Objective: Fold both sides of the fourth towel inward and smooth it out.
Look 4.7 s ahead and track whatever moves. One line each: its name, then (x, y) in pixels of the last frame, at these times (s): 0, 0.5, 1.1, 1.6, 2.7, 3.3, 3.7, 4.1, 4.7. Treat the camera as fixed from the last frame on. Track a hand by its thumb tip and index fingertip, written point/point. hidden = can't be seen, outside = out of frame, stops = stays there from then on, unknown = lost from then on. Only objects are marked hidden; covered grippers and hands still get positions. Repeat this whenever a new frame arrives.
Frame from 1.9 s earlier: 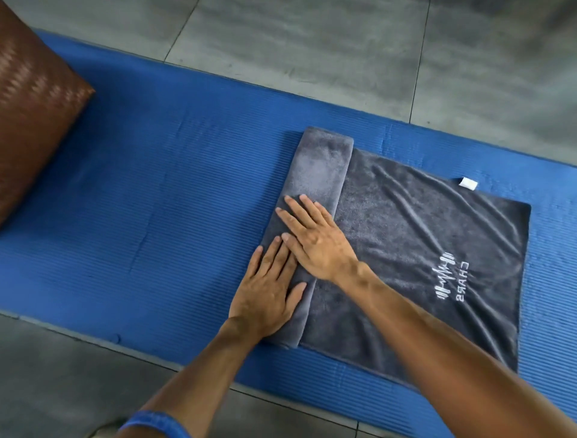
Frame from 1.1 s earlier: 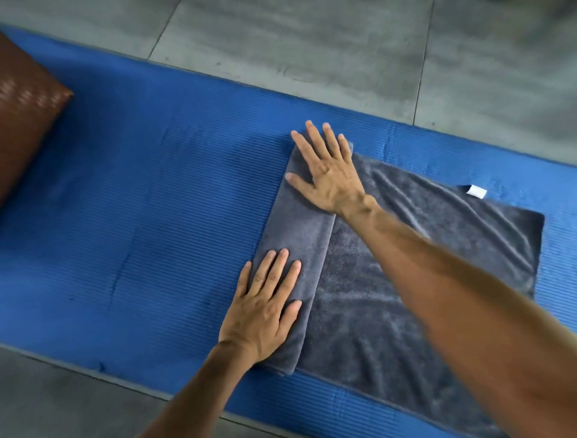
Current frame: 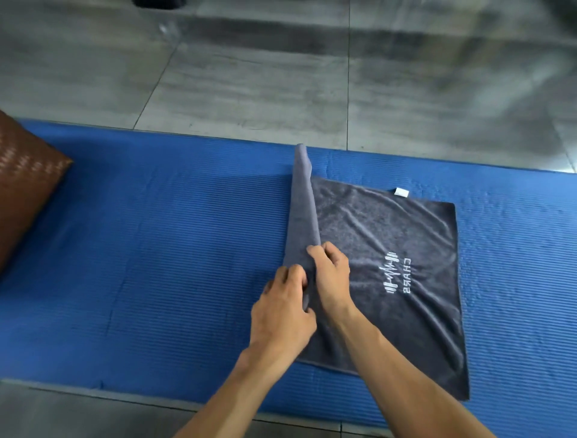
gray towel with white CHARS logo: (374, 275) (376, 282) (374, 283) (332, 285) (318, 281) (315, 284) (314, 276) (324, 297) (324, 303)
left hand: (307, 299)/(303, 283) (294, 308)/(280, 291) (301, 311)/(294, 310) (234, 289)/(225, 272) (252, 290)/(242, 264) (213, 290)/(215, 275) (212, 268)/(205, 255) (225, 314)/(234, 292) (239, 319)/(233, 297)
right hand: (309, 252)/(322, 266) (328, 313)/(328, 313) (311, 347)/(298, 330) (312, 337)/(311, 353) (298, 211)/(297, 192) (322, 196)/(298, 183) (340, 185)/(329, 177) (381, 219)/(369, 209) (373, 251)/(365, 241)

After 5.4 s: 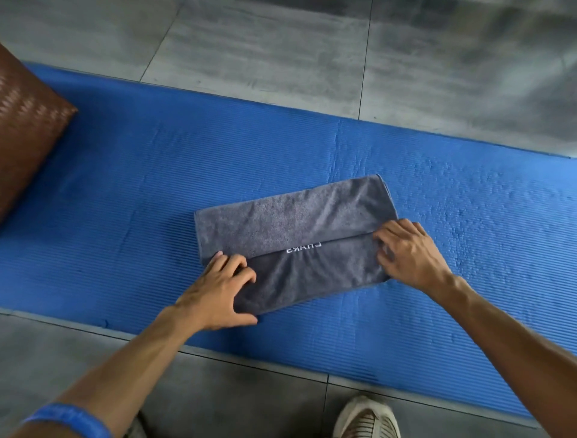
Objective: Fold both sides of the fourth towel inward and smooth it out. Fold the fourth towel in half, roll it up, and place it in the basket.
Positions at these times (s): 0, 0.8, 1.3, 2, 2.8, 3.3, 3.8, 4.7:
gray towel with white CHARS logo: (298, 244) (297, 223) (292, 218) (293, 218) (309, 211) (313, 200) (311, 242) (319, 245)
left hand: (259, 314)/(255, 279) (204, 241)/(201, 244) (208, 220)/(205, 225) (258, 241)/(249, 217) (241, 232)/(234, 222) (267, 252)/(274, 232) (270, 291)/(287, 272) (301, 245)/(297, 263)
right hand: (381, 252)/(378, 239) (393, 201)/(391, 202) (383, 185)/(385, 192) (305, 224)/(309, 203) (382, 156)/(397, 155) (326, 270)/(321, 235) (305, 325)/(300, 292) (344, 257)/(345, 286)

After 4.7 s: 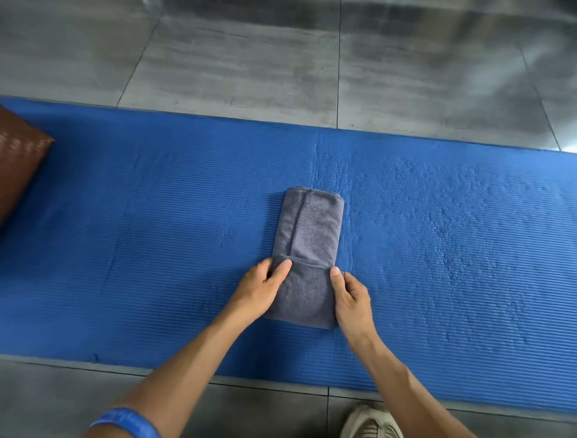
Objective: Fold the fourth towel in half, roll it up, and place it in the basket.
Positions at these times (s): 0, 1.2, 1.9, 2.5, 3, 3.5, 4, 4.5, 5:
gray towel with white CHARS logo: (307, 257) (307, 260) (312, 272) (292, 280) (289, 289) (284, 286) (304, 276) (297, 241) (278, 201)
left hand: (289, 259)/(287, 277) (262, 308)/(297, 263) (300, 246)/(293, 240) (302, 244)/(297, 240) (284, 248)/(277, 231) (276, 258)/(257, 239) (317, 280)/(299, 263) (293, 240)/(288, 229) (274, 193)/(271, 196)
right hand: (333, 267)/(336, 296) (317, 315)/(320, 285) (331, 259)/(334, 271) (320, 272)/(335, 291) (291, 239)/(299, 221) (291, 244)/(303, 224) (331, 242)/(339, 230) (322, 216)/(298, 231) (290, 178)/(288, 191)

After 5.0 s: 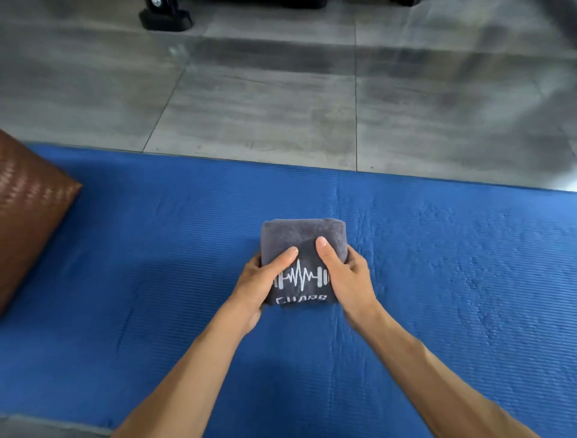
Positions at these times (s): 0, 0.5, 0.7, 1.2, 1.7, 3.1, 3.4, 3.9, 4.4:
gray towel with white CHARS logo: (304, 260) outside hidden hidden hidden outside outside outside outside

